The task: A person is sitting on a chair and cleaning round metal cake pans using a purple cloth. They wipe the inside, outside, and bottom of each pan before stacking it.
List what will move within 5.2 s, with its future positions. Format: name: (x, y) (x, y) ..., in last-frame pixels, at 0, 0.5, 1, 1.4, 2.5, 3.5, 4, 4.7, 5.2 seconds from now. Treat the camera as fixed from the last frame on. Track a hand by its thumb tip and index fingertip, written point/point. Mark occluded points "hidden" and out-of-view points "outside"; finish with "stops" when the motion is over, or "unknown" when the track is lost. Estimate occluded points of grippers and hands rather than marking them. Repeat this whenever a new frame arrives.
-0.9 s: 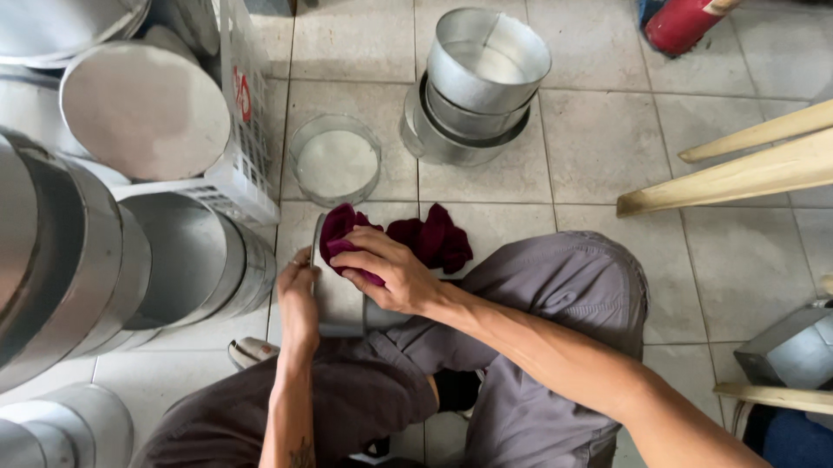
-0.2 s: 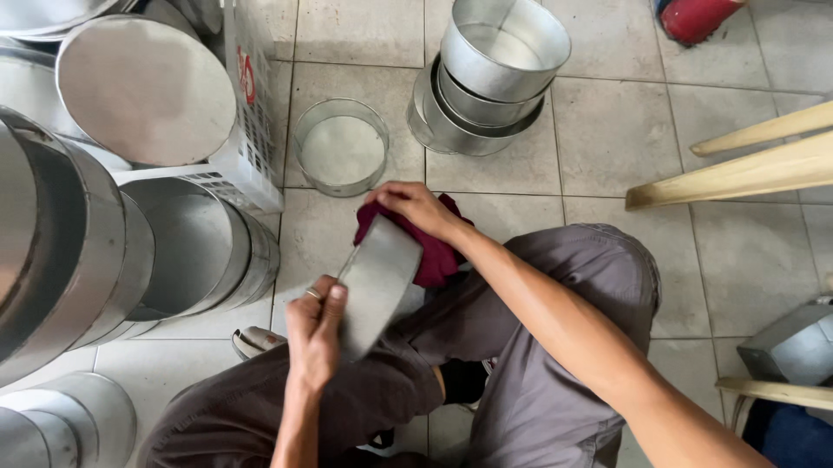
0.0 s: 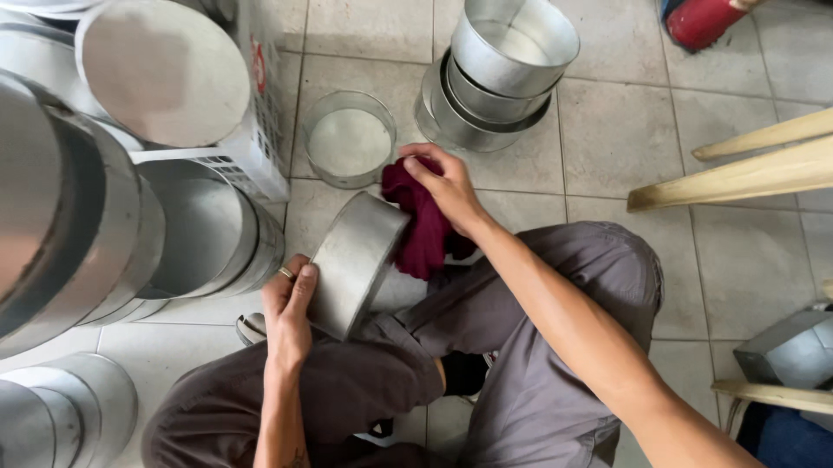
round metal cake pan: (354, 264) (321, 265) (289, 270) (287, 263) (342, 248) (329, 256) (356, 253) (336, 256) (341, 235)
purple cloth: (416, 218) (421, 202) (396, 171) (400, 149) (326, 268) (381, 268) (381, 275) (325, 259) (322, 303)
left hand: (306, 264)/(318, 286) (281, 257)/(296, 287) (251, 259)/(248, 303) (253, 254)/(257, 291) (327, 265)/(342, 275) (283, 262)/(299, 277) (296, 252)/(315, 265) (309, 263)/(319, 251) (291, 268)/(310, 266)
right hand: (405, 160)/(399, 147) (409, 177)/(409, 149) (363, 122)/(362, 99) (369, 89)/(374, 68) (311, 284)/(291, 255) (369, 297)/(358, 298) (365, 260)/(344, 247) (340, 285)/(315, 258) (342, 330)/(309, 308)

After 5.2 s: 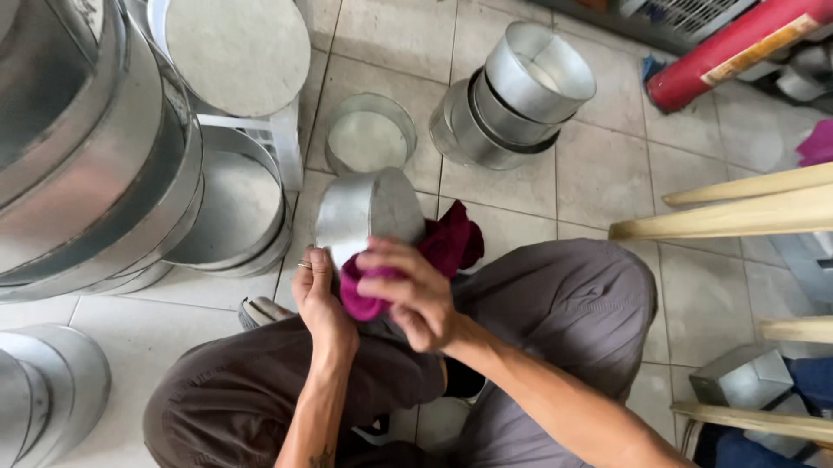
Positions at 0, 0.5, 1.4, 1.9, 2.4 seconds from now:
round metal cake pan: (370, 229) (366, 222) (371, 225) (372, 213) (397, 247)
purple cloth: (375, 283) (369, 252) (436, 217) (454, 262) (423, 213)
left hand: (317, 254)/(334, 255) (322, 248)/(341, 259) (303, 261)/(323, 259) (313, 260)/(337, 275) (369, 259)/(378, 248)
right hand: (394, 310)/(358, 287) (375, 270)/(347, 253) (442, 196)/(429, 185) (464, 271)/(454, 244) (435, 230)/(407, 212)

